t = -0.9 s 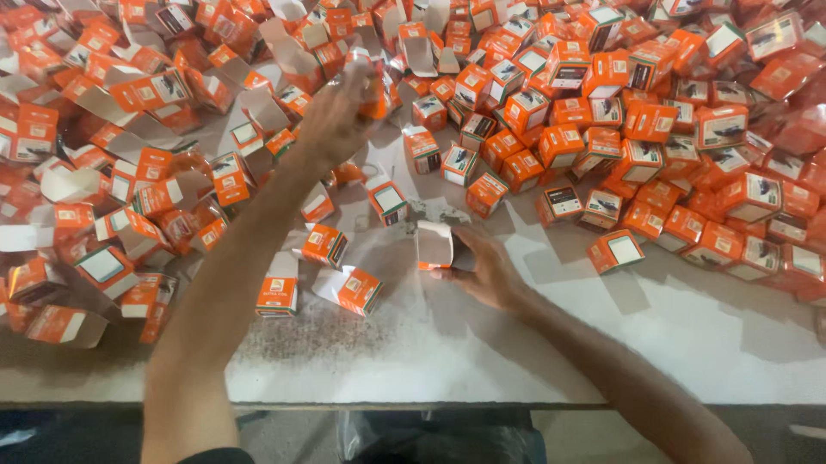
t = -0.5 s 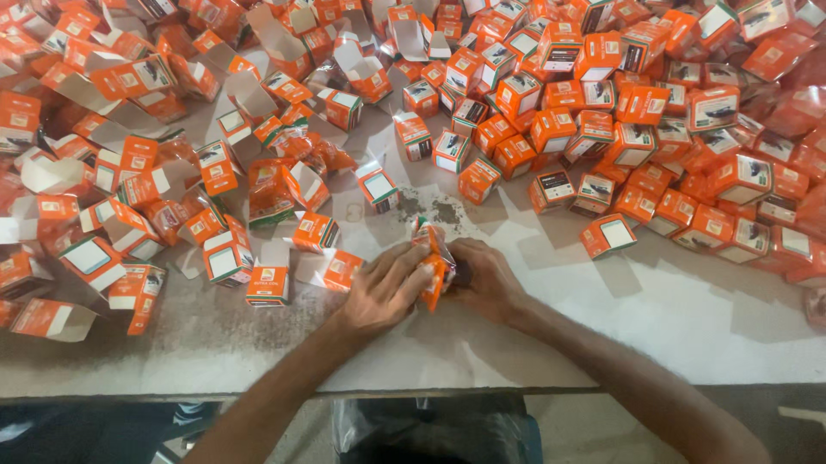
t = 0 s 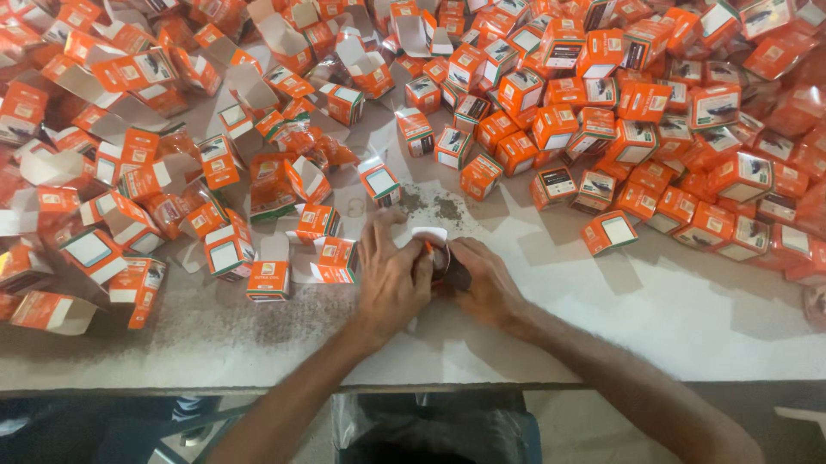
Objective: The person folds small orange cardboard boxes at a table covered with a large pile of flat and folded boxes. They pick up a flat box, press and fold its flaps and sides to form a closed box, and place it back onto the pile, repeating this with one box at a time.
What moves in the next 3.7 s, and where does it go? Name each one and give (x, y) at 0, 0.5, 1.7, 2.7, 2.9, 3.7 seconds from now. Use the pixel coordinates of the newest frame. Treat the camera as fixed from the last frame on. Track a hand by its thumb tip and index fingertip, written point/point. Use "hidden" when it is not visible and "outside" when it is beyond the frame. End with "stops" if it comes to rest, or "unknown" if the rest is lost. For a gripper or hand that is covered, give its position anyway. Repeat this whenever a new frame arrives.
small orange cardboard box: (439, 260) (429, 259) (431, 267) (526, 112) stops
small orange cardboard box: (333, 260) (333, 260) (333, 260) (417, 253) (421, 259) (433, 263)
orange plastic packet: (314, 140) (314, 140) (314, 140) (324, 144) (377, 222) (418, 259)
orange box with white label: (379, 182) (379, 182) (379, 182) (379, 182) (391, 196) (379, 218)
left hand: (425, 261)/(424, 247) (421, 255)/(420, 249) (423, 307)/(421, 286) (348, 165)/(353, 146) (364, 227)/(371, 207) (419, 292)/(419, 259)
right hand: (439, 291)/(439, 247) (437, 290)/(437, 249) (438, 292)/(435, 247) (425, 280)/(427, 240) (430, 283)/(428, 248) (438, 287)/(427, 243)

